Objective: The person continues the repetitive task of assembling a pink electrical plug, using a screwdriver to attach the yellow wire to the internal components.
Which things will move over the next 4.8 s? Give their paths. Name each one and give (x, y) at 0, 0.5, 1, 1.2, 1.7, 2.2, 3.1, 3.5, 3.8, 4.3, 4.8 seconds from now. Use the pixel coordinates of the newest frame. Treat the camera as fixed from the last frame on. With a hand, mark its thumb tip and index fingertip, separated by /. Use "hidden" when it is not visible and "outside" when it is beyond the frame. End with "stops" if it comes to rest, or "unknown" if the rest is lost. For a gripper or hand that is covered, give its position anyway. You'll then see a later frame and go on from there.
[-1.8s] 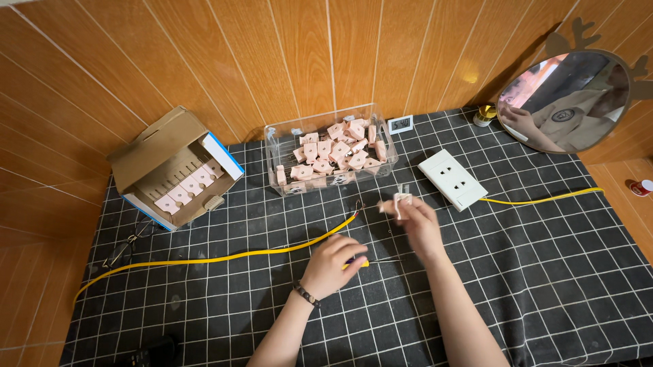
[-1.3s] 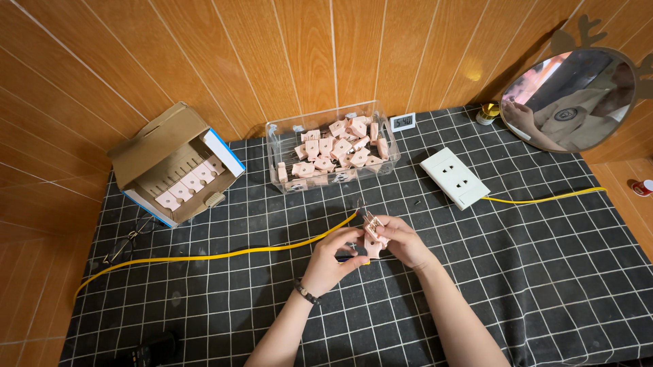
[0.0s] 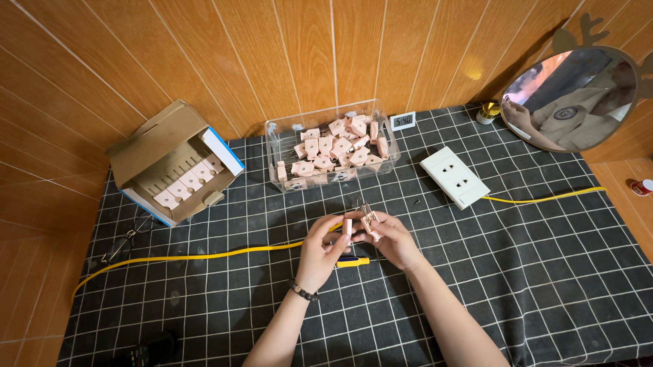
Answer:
pink plug body with prongs: (370, 225) (374, 222) (367, 221) (361, 225) (355, 230) (348, 240) (335, 235) (340, 235) (345, 242) (345, 244) (332, 233)
pink plug cover: (347, 229) (347, 226) (343, 226) (350, 229) (353, 231) (348, 239) (336, 235) (341, 235) (346, 243) (346, 245) (333, 233)
small metal screw: (416, 202) (416, 202) (416, 202) (416, 202) (416, 202) (416, 202) (408, 201) (360, 223) (348, 234) (346, 236) hidden
left hand: (347, 237)/(343, 217) (350, 241)/(343, 215) (350, 240)/(338, 222) (355, 242)/(345, 224) (359, 245)/(354, 227) (345, 235)/(341, 243) (328, 227)/(328, 245) (333, 224)/(333, 242) (341, 229)/(339, 246) (343, 231)/(341, 245) (324, 225)/(328, 236)
right hand: (369, 219)/(352, 215) (373, 216)/(362, 223) (364, 219)/(356, 223) (366, 217)/(352, 227) (355, 228)/(343, 220) (350, 242)/(339, 223) (409, 203)/(412, 199) (358, 226)/(358, 221) (349, 236)/(349, 230) (347, 239)/(346, 233) (381, 236)/(377, 231)

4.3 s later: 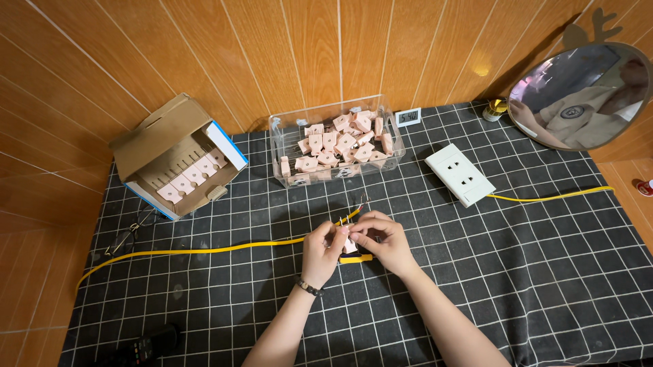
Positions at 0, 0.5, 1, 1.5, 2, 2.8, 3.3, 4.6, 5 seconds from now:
pink plug body with prongs: (348, 241) (335, 229) (334, 230) (341, 233) (350, 240) (348, 238) (350, 238) (344, 234) (356, 243)
pink plug cover: (349, 242) (336, 229) (335, 230) (342, 233) (351, 242) (349, 239) (351, 238) (345, 234) (357, 243)
left hand: (346, 227)/(344, 242) (327, 221)/(331, 232) (328, 220)/(330, 234) (337, 223)/(338, 237) (348, 228)/(344, 242) (345, 226)/(342, 241) (347, 229)/(346, 241) (339, 224)/(340, 237) (352, 233)/(352, 244)
right hand: (350, 236)/(349, 229) (385, 233)/(380, 228) (398, 229)/(394, 218) (392, 229)/(389, 221) (355, 236)/(353, 231) (349, 242)/(352, 235) (349, 238)/(347, 224) (387, 227)/(386, 222) (366, 229)/(361, 231)

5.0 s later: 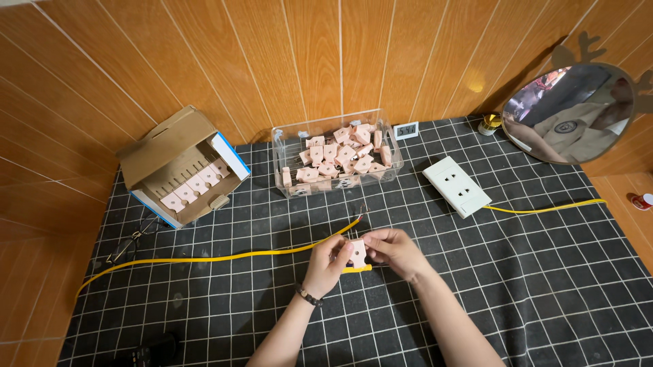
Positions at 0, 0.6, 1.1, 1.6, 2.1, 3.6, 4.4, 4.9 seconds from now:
pink plug body with prongs: (356, 253) (353, 252) (351, 246) (352, 250) (345, 244) (352, 244) stops
pink plug cover: (357, 253) (354, 252) (353, 246) (354, 250) (346, 244) (353, 244) stops
left hand: (352, 242)/(352, 254) (349, 241)/(347, 251) (341, 233)/(345, 241) (345, 237)/(340, 225) (339, 232)/(336, 219) (346, 234)/(345, 229) (348, 235)/(347, 230) (340, 233)/(346, 230)
right hand: (365, 239)/(361, 241) (356, 239)/(350, 244) (358, 238)/(352, 239) (356, 242)/(351, 244) (353, 244)/(348, 240) (344, 248)/(344, 242) (344, 250)/(347, 246) (352, 245)/(344, 242)

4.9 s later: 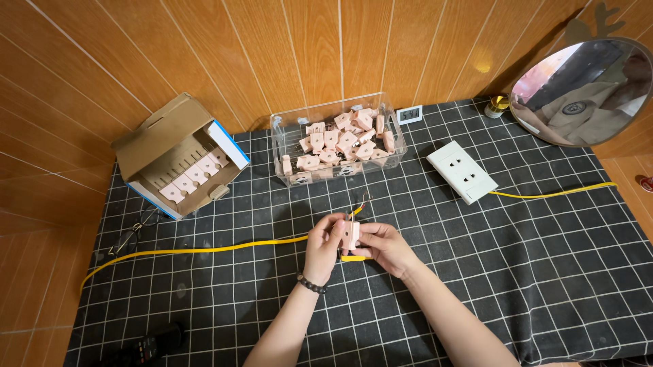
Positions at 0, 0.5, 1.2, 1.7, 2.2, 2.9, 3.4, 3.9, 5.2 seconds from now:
yellow-handled screwdriver: (363, 258) (363, 258) (363, 258) (363, 258) (363, 258) (363, 258) (363, 258) (363, 258) (359, 232)
pink plug body with prongs: (351, 234) (354, 237) (356, 222) (362, 227) (360, 229) (359, 227) (358, 226) (358, 222) (404, 193)
pink plug cover: (354, 234) (356, 237) (356, 221) (360, 227) (358, 229) (357, 227) (356, 226) (358, 222) (404, 194)
left hand: (341, 221)/(347, 219) (344, 224)/(350, 219) (351, 224)/(351, 216) (351, 226)/(356, 221) (352, 228)/(355, 223) (351, 227)/(355, 224) (349, 227)/(354, 222) (354, 227)/(356, 222) (360, 242)/(359, 229)
right hand: (354, 234)/(345, 230) (353, 232)/(345, 235) (358, 222)/(354, 217) (365, 222)/(354, 214) (365, 225)/(352, 220) (364, 222)/(354, 217) (362, 221)/(352, 215) (354, 228)/(351, 216) (398, 201)/(400, 194)

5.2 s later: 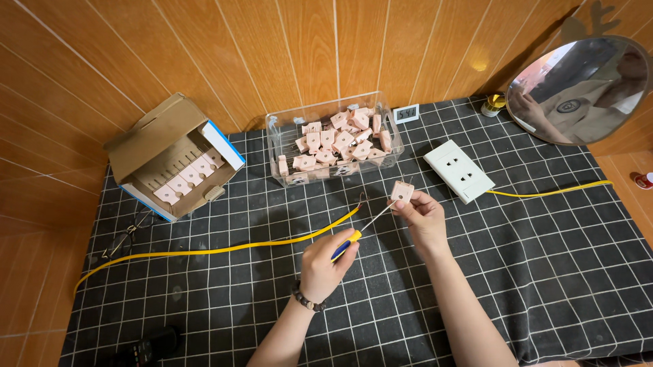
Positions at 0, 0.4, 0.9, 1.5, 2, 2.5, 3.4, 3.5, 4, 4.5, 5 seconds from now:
yellow-handled screwdriver: (357, 234) (356, 234) (349, 228) (347, 229) (344, 224) (344, 226) (344, 226) (345, 223) (347, 226) (363, 239) (357, 243)
pink plug body with prongs: (402, 194) (394, 197) (391, 200) (388, 203) (387, 202) (387, 202) (386, 205) (387, 203) (386, 203) (419, 187) (309, 218)
pink plug cover: (402, 195) (395, 198) (389, 201) (386, 204) (385, 203) (385, 203) (383, 206) (385, 204) (384, 204) (418, 187) (309, 218)
left hand: (358, 243)/(356, 230) (356, 241)/(355, 231) (347, 233)/(350, 223) (336, 227)/(338, 218) (341, 226)/(341, 211) (341, 226)/(337, 210) (332, 225)/(329, 209) (339, 228)/(343, 215) (344, 230)/(349, 221) (363, 242)/(364, 235) (307, 223)/(306, 224)
right hand: (396, 201)/(398, 195) (389, 206)/(393, 198) (384, 210)/(397, 203) (381, 211)/(394, 203) (381, 212)/(394, 203) (382, 212)/(393, 203) (378, 212)/(389, 203) (379, 211)/(390, 202) (379, 213)/(389, 205) (409, 196)/(421, 187) (352, 246)/(349, 212)

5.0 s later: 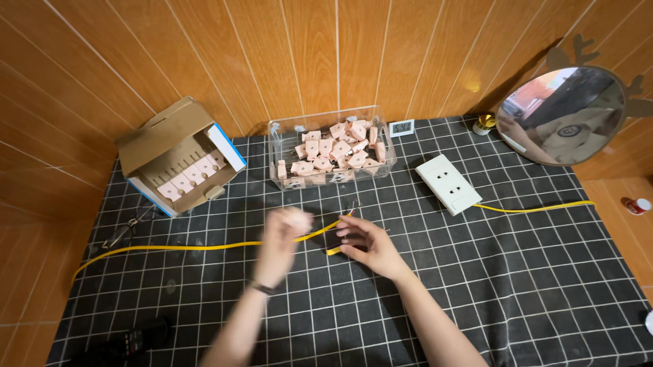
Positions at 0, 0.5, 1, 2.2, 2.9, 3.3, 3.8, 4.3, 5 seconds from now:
yellow-handled screwdriver: (345, 248) (347, 249) (345, 248) (349, 247) (334, 224) (331, 225) (347, 237) stops
pink plug body with prongs: (299, 220) (196, 157) (189, 152) (197, 143) stops
pink plug cover: (299, 220) (196, 157) (189, 152) (197, 143) stops
pink two-pin plug: hidden hidden hidden (312, 172) (383, 204) (399, 198) (404, 197) (401, 198) (384, 207)
yellow wire with stripped end: (206, 248) (206, 248) (206, 248) (206, 248) (201, 246) (190, 245) stops
left hand: (297, 225)/(297, 227) (202, 158)/(193, 156) (196, 151)/(191, 151) (310, 177)/(302, 171) (328, 231)/(329, 223) (329, 233)/(331, 222) (345, 241)/(350, 237) (346, 240)/(351, 232) (341, 242)/(347, 236)
right hand: (339, 250)/(339, 218) (342, 246)/(336, 241) (343, 243)/(337, 241) (348, 237)/(347, 214) (394, 207)/(378, 196) (409, 203)/(396, 190) (414, 201)/(400, 190) (411, 204)/(396, 191) (394, 210)/(377, 200)

